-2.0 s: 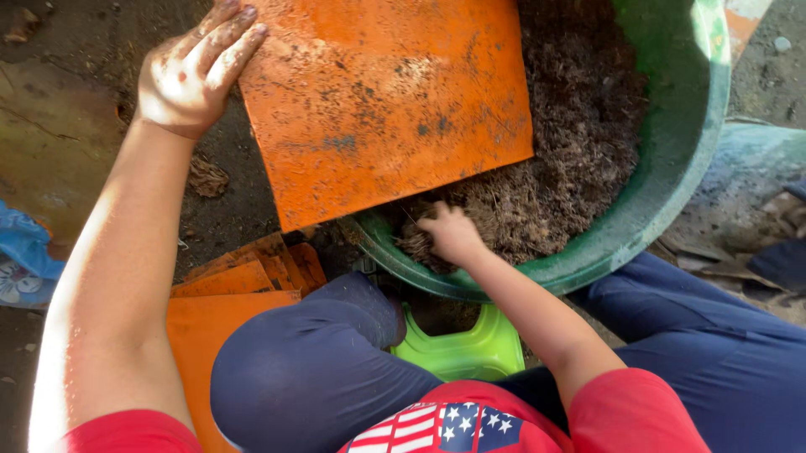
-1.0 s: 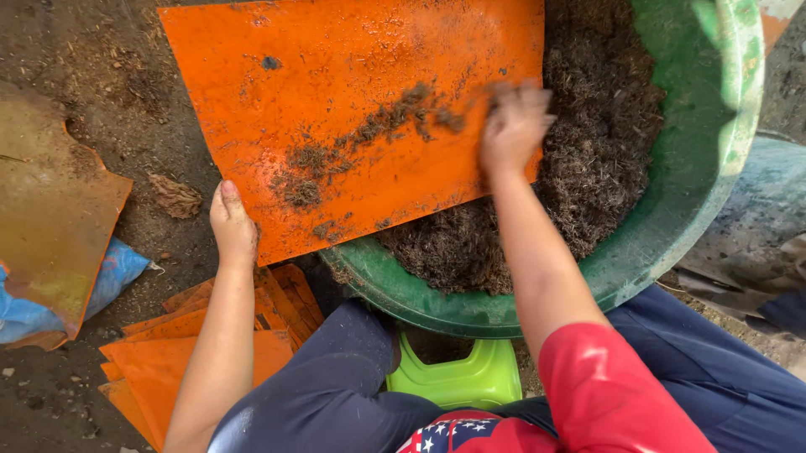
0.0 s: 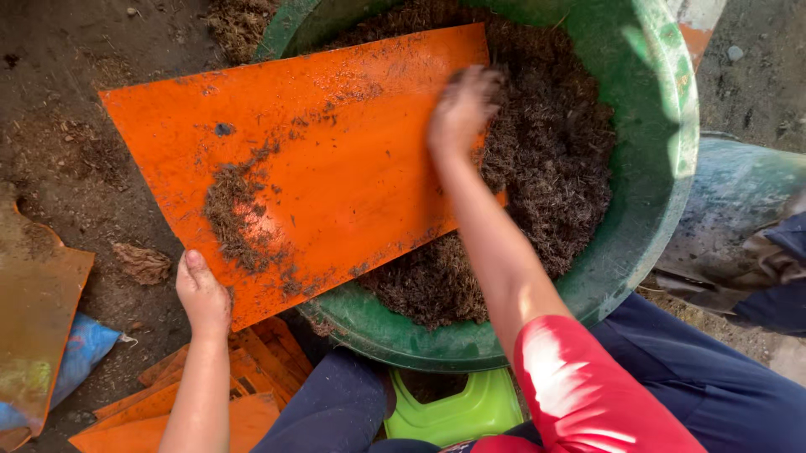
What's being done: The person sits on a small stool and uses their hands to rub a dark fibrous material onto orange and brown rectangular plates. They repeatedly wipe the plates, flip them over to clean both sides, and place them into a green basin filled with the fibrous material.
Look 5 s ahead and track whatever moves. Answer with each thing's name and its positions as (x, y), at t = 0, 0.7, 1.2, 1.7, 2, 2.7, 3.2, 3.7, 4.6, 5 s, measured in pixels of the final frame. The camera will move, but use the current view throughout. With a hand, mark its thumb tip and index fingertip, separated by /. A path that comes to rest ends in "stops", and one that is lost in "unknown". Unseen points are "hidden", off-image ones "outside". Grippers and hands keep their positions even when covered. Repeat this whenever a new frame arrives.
orange rectangular plate: (317, 166) (311, 175) (324, 160) (337, 147) (342, 156) (339, 167) (356, 132) (345, 142) stops
clump of dark brown fiber: (476, 88) (479, 47) (504, 191) (491, 228) (393, 184) (370, 172) (226, 176) (338, 26) (250, 238) (414, 153)
left hand: (190, 254)/(207, 244) (184, 262)/(204, 271) (197, 237)/(218, 237) (213, 212)/(222, 203) (214, 208)/(216, 202) (207, 221)/(216, 214) (188, 227)/(220, 191) (210, 230)/(223, 193) (168, 241)/(189, 186) (172, 240)/(191, 189)
right hand: (444, 81)/(475, 51) (464, 38)/outside (491, 184)/(503, 149) (481, 242)/(495, 202) (384, 214)/(394, 172) (365, 183)/(360, 150) (237, 215)/(202, 198) (335, 53)/(327, 25) (266, 245)/(234, 231) (396, 159)/(392, 136)

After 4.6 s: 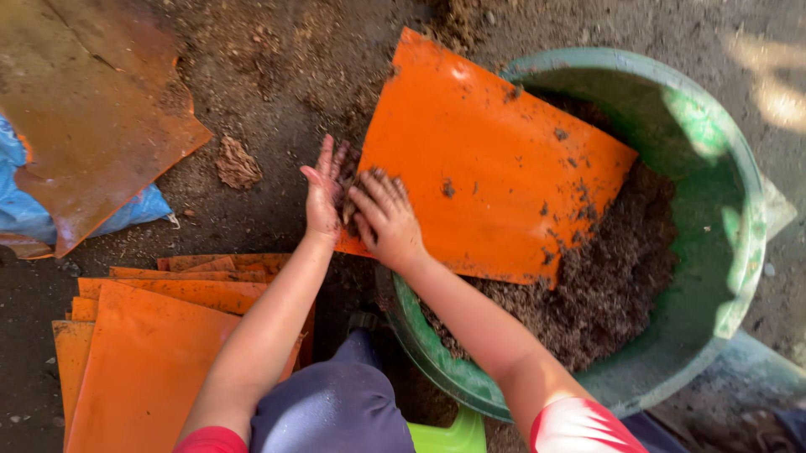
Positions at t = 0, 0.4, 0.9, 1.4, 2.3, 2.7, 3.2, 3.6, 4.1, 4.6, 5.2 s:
orange rectangular plate: (485, 170) (480, 171) (461, 174) (450, 170) (405, 176) (413, 175) (392, 174) (392, 175) (410, 177) (417, 170) (423, 174)
clump of dark brown fiber: (363, 201) (514, 212) (372, 231) (437, 195) (584, 259) (409, 156) (564, 202) (539, 163) (553, 254) (405, 223) (537, 286)
left hand: (302, 165)/(332, 134) (306, 167)/(331, 136) (278, 135)/(305, 125) (328, 160)/(319, 150) (273, 153)/(266, 135) (277, 155)/(268, 138) (264, 163)/(257, 142) (266, 161)/(261, 139) (277, 160)/(272, 136) (291, 154)/(282, 131) (297, 151)/(289, 131)
right hand: (367, 214)/(358, 189) (496, 209)/(505, 190) (369, 249)/(359, 230) (418, 205)/(445, 180) (565, 254)/(595, 237) (386, 183)/(405, 142) (554, 200)/(576, 190) (529, 171)/(553, 146) (540, 252)/(557, 238) (395, 235)/(422, 200) (523, 281)/(552, 266)

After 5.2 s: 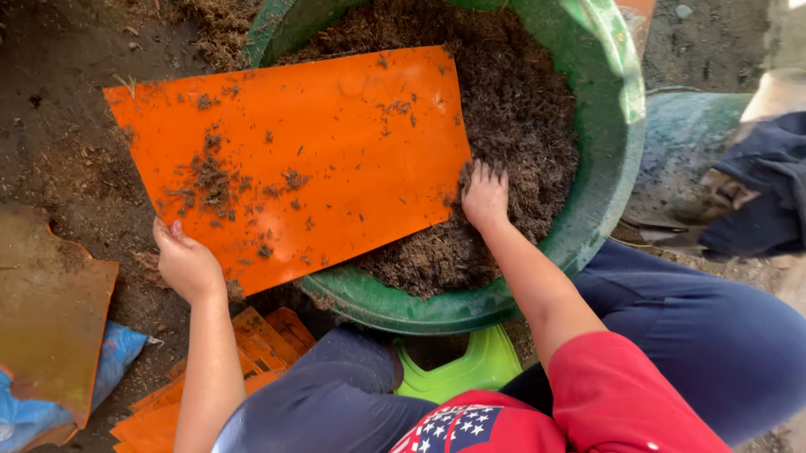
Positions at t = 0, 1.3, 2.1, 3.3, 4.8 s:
orange rectangular plate: (302, 164) (316, 165) (334, 164) (337, 160) (318, 172)
clump of dark brown fiber: (479, 180) (481, 170) (353, 79) (247, 223) (437, 132)
left hand: (175, 229)/(158, 217) (204, 238)/(190, 232) (199, 251)/(163, 234) (186, 260)/(171, 216) (206, 242)/(191, 208)
right hand: (463, 185)/(480, 154) (468, 165)/(491, 149) (334, 116)/(341, 77) (244, 253)/(213, 233) (443, 109)/(453, 87)

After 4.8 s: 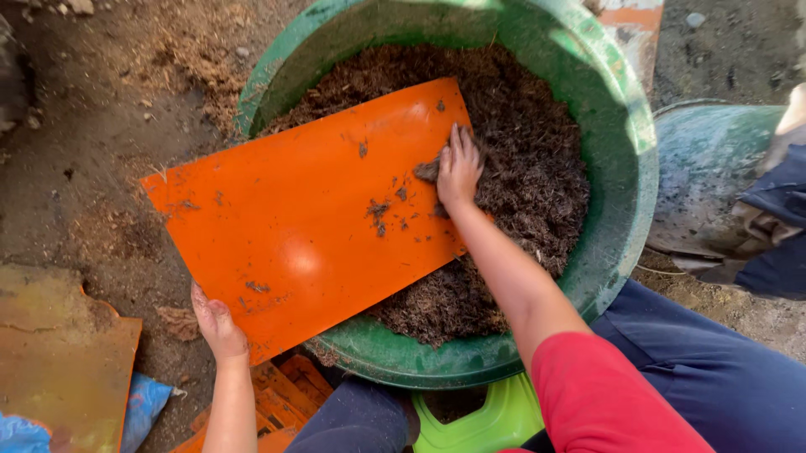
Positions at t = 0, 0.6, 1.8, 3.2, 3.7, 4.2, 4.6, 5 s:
orange rectangular plate: (321, 220) (319, 214) (292, 227) hidden hidden hidden hidden outside
clump of dark brown fiber: (441, 166) (416, 183) (468, 205) hidden hidden hidden hidden hidden
left hand: (212, 303)/(201, 267) (208, 286)/(206, 283) (167, 315)/(168, 314) unknown
right hand: (445, 144)/(454, 121) (407, 195)/(396, 177) (445, 208)/(456, 183) (465, 257)/(459, 234) (472, 257)/(466, 234) (460, 261)/(459, 230) (453, 246)/(455, 221) (452, 238)/(453, 211)

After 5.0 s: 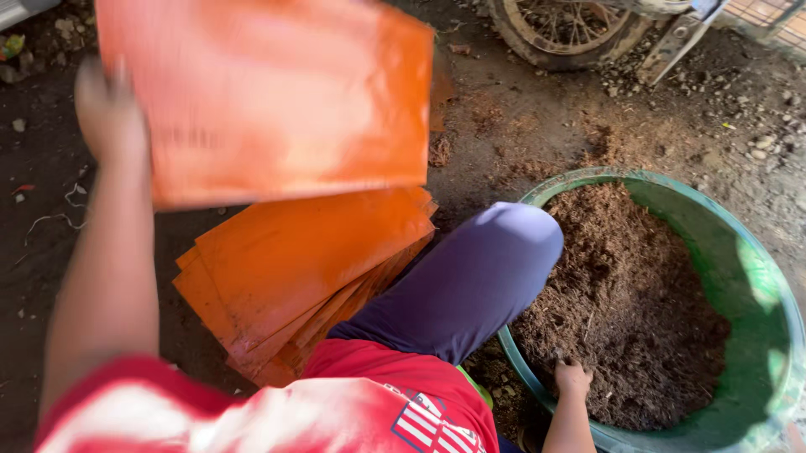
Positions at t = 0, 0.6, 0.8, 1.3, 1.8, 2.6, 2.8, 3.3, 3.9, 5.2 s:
orange rectangular plate: (271, 98) (334, 175) stops
broken brown plate: (441, 88) (441, 88) (441, 88) (441, 88) (486, 28) (561, 67) (612, 102) outside (799, 176) (696, 191)
clump of dark brown fiber: hidden hidden hidden hidden hidden hidden hidden (533, 354) (544, 253) (649, 282)
left hand: (119, 64)/(120, 66) (208, 279)/(175, 293) (307, 186)/(285, 169) (420, 140)/(412, 144) (396, 111)/(397, 118) (421, 28)/(419, 24) (460, 28)/(460, 21) (552, 163)/(553, 165) (520, 181)/(514, 177) (500, 186)/(491, 181)
right hand: (556, 347)/(572, 346) (577, 360)/(594, 354) (556, 368)/(572, 359) (510, 374)/(543, 353) (498, 392)/(538, 372) (498, 353)/(534, 333) (511, 355)/(534, 326) (513, 362)/(522, 338) (527, 248)/(557, 242) (640, 261)/(657, 259)

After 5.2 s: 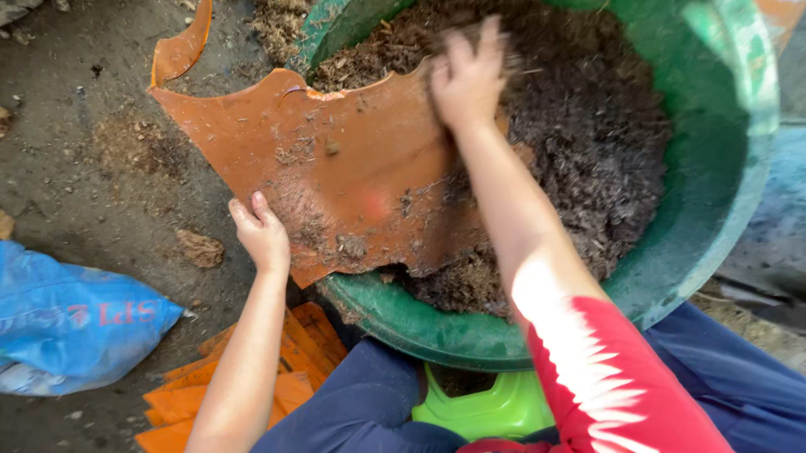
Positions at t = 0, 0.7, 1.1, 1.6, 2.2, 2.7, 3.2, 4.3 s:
broken brown plate: (346, 170) (362, 165) (359, 155) (359, 159) (383, 156) (366, 147) (370, 144) (360, 148)
clump of dark brown fiber: (472, 57) (424, 186) (451, 221) (530, 159) (559, 156) (395, 203) (281, 127) (399, 119)
left hand: (257, 196)/(246, 194) (254, 189)/(243, 182) (254, 184)/(239, 181) (251, 185)/(239, 181) (271, 179)/(267, 178) (255, 185)/(265, 157) (261, 188)/(272, 161) (270, 197)/(269, 168)
right hand: (438, 50)/(447, 20) (396, 200)/(400, 176) (427, 216)/(452, 187) (494, 156)/(498, 124) (538, 183)/(555, 141) (403, 231)/(398, 174) (267, 170)/(233, 137) (373, 139)/(381, 104)

